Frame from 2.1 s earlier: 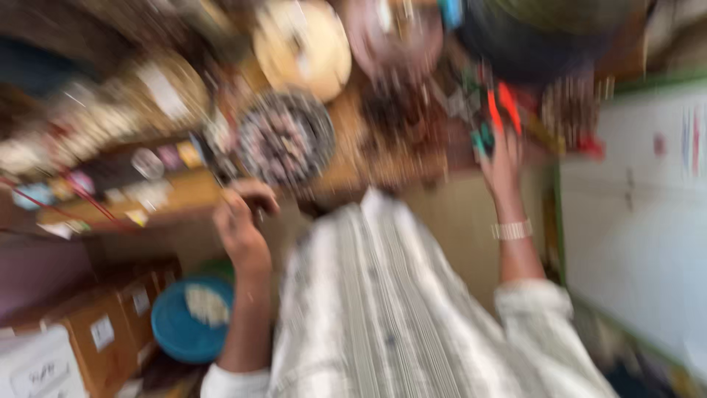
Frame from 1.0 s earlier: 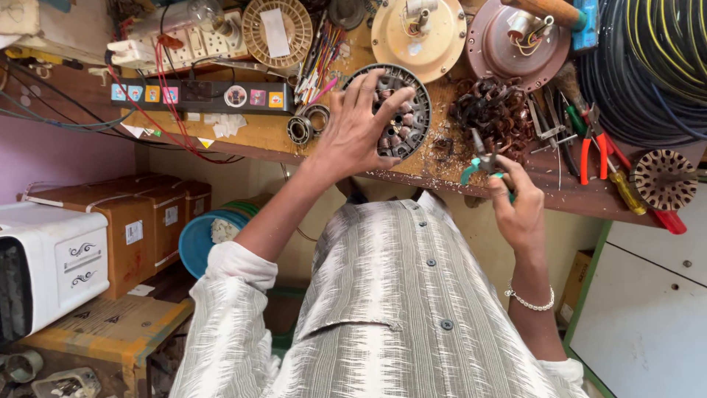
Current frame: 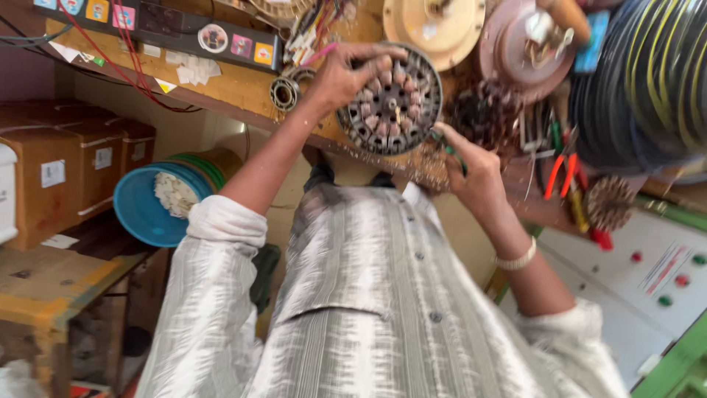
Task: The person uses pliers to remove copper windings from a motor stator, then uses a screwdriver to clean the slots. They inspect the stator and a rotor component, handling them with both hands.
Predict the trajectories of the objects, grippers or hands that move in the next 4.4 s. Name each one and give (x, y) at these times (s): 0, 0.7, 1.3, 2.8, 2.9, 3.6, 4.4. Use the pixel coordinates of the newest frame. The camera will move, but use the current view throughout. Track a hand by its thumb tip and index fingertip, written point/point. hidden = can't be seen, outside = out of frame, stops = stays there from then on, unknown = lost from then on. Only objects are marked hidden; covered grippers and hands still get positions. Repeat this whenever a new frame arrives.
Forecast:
teal-handled pliers: (441, 138) (444, 146) (446, 158) (494, 162) (493, 162) (438, 149) (439, 138)
round motor stator with copper windings: (390, 101) (397, 101) (396, 107) (391, 94) (390, 93) (401, 95) (405, 98)
left hand: (391, 64)/(402, 55) (422, 56)/(435, 49) (413, 66)/(423, 67) (396, 54)/(392, 26) (396, 54)/(392, 26) (402, 56)/(412, 48) (404, 58)/(413, 51)
right hand: (445, 155)/(439, 119) (455, 162)/(450, 130) (442, 170)/(444, 137) (505, 165)/(514, 149) (505, 167)/(512, 152) (448, 164)/(446, 139) (445, 156)/(445, 125)

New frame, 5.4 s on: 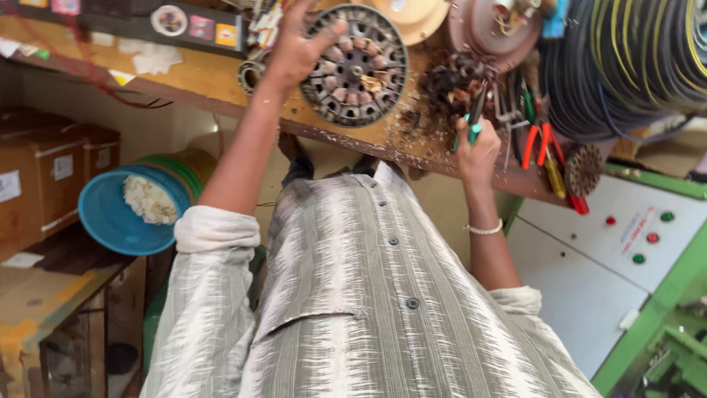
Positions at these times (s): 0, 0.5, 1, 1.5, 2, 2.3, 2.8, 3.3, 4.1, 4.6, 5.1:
teal-handled pliers: (474, 119) (467, 129) (397, 119) (408, 126) (400, 114) (462, 122) (458, 128) (396, 122) (406, 138) (401, 131) (481, 131)
left hand: (355, 20)/outside (334, 32)/outside (346, 26)/(352, 18) (352, 16)/(361, 6) (356, 8)/(364, 0) (353, 10)/(363, 3) (332, 29)/(334, 15) (352, 23)/(357, 15) (362, 18)/(369, 8) (357, 15)/(363, 8) (337, 42)/(337, 34)
right hand: (454, 105)/(468, 111) (472, 144)/(479, 125) (408, 142)/(405, 116) (397, 137)/(415, 94) (388, 111)/(393, 96) (442, 108)/(448, 108) (466, 137)/(472, 120) (399, 137)/(402, 111) (407, 159)/(394, 122) (390, 127)/(393, 113) (487, 127)/(498, 115)

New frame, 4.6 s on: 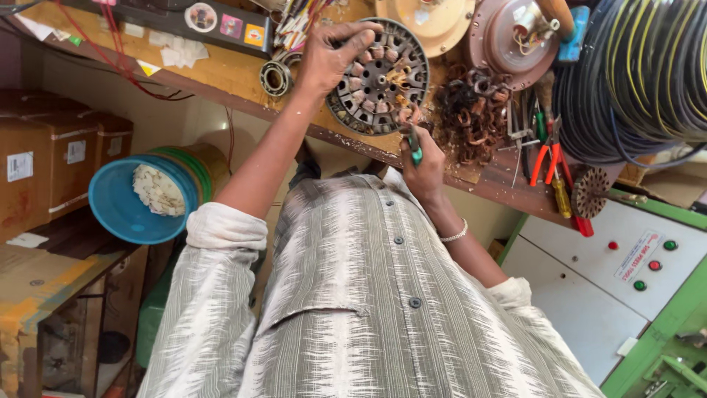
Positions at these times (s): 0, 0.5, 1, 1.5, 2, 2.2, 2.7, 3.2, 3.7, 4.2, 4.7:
teal-handled pliers: (413, 142) (491, 147) (417, 137) (422, 144) (440, 149) (488, 154) (488, 152) (415, 138) (418, 148) (415, 154) (427, 206)
round motor stator with copper windings: (379, 77) (380, 85) (386, 83) (390, 86) (385, 83) (375, 86) (374, 86) (381, 89) (382, 88) (380, 88) (368, 93)
left hand: (381, 27)/(386, 21) (359, 51)/(359, 44) (382, 36)/(391, 30) (392, 37)/(399, 30) (379, 34)/(387, 27) (347, 49)/(344, 35) (359, 44)/(367, 30) (373, 42)/(376, 19) (383, 40)/(392, 30) (377, 39)/(384, 27) (426, 180)/(433, 182)
right hand: (402, 136)/(407, 123) (497, 144)/(509, 133) (418, 152)/(421, 131) (413, 154)/(427, 136) (424, 127)/(424, 131) (472, 139)/(481, 140) (498, 157)/(495, 148) (419, 160)/(423, 135) (407, 153)/(428, 124) (401, 147)/(408, 138) (416, 196)/(422, 185)

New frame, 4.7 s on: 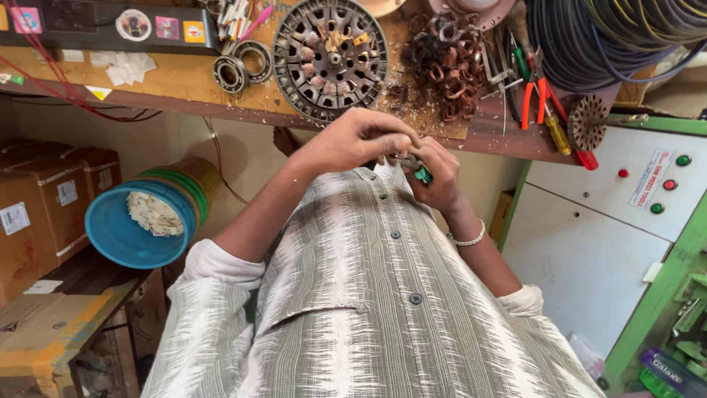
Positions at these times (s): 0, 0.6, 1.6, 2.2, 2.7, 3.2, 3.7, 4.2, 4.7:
teal-handled pliers: (416, 169) (449, 126) (402, 96) (406, 106) (394, 105) (468, 92) (417, 109) (386, 106) (394, 117)
round motor stator with copper windings: (330, 60) (330, 60) (353, 48) (355, 51) (351, 51) (342, 61) (347, 60) stops
left hand: (407, 141)/(416, 142) (325, 126)/(320, 117) outside outside outside (298, 23)/(297, 5) outside (333, 12)/(343, 1) (336, 11)/outside
right hand: (404, 162)/(408, 149) (453, 125)/(459, 114) (415, 117)/(411, 90) (396, 111)/(414, 74) (391, 106)/(393, 94) (456, 97)/(466, 99) (427, 126)/(432, 100) (391, 127)/(389, 94) (385, 127)/(391, 118)

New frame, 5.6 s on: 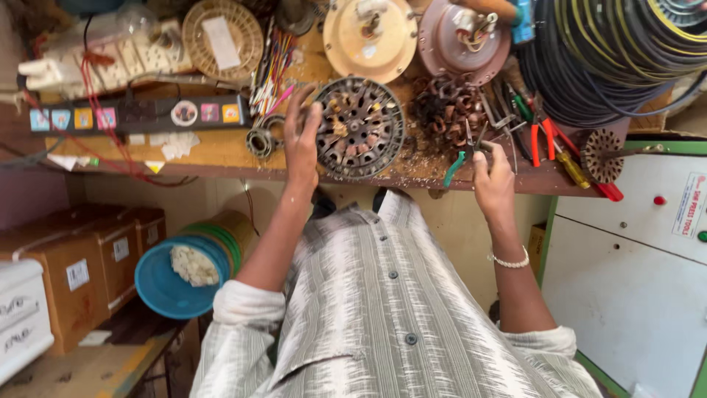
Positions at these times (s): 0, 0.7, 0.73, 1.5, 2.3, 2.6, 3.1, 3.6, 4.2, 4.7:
teal-handled pliers: (468, 151) (401, 161) (400, 160) (407, 163) (477, 149) (462, 150) (407, 175) (409, 177) (398, 169) (408, 199)
left hand: (318, 105)/(318, 87) (333, 90)/(344, 82) (334, 91)/(344, 82) (339, 90)/(348, 80) (317, 99)/(306, 74) (317, 104)/(320, 89) (327, 88)/(342, 82) (336, 92)/(347, 84) (338, 85)/(336, 63) (405, 193)/(397, 207)
right hand: (476, 149)/(482, 137) (407, 180)/(404, 157) (404, 178)/(402, 154) (407, 176)/(411, 165) (470, 144)/(477, 140) (466, 147)/(474, 131) (404, 182)/(403, 156) (397, 181)/(412, 152) (391, 159)/(396, 152) (403, 193)/(405, 184)

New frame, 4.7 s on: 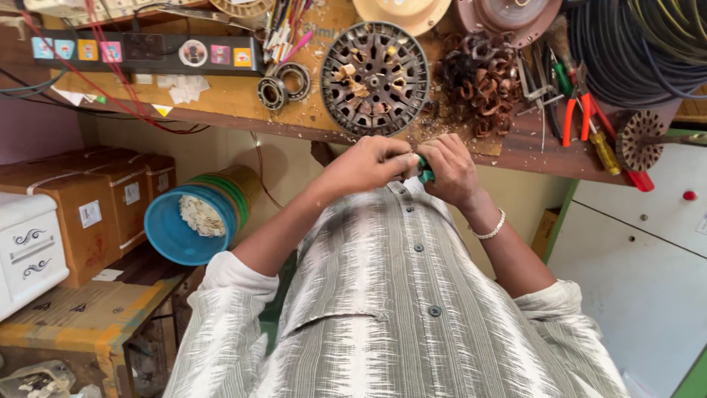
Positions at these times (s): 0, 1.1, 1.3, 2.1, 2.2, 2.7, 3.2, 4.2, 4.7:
teal-handled pliers: (422, 167) (474, 130) (438, 137) (428, 143) (425, 143) (422, 133) (494, 124) (430, 138) (419, 119)
left hand: (420, 160)/(409, 174) (345, 89)/(338, 72) (331, 93)/(331, 81) (376, 25)/outside (377, 27)/outside (375, 20)/outside (331, 53)/(316, 25) (347, 40)/(307, 14) (347, 34)/(316, 1)
right hand: (418, 160)/(421, 150) (486, 145)/(492, 121) (442, 155)/(444, 122) (416, 143)/(433, 115) (412, 149)/(429, 120) (417, 131)/(421, 121) (478, 107)/(487, 121) (429, 140)/(425, 118) (418, 131)/(424, 109)

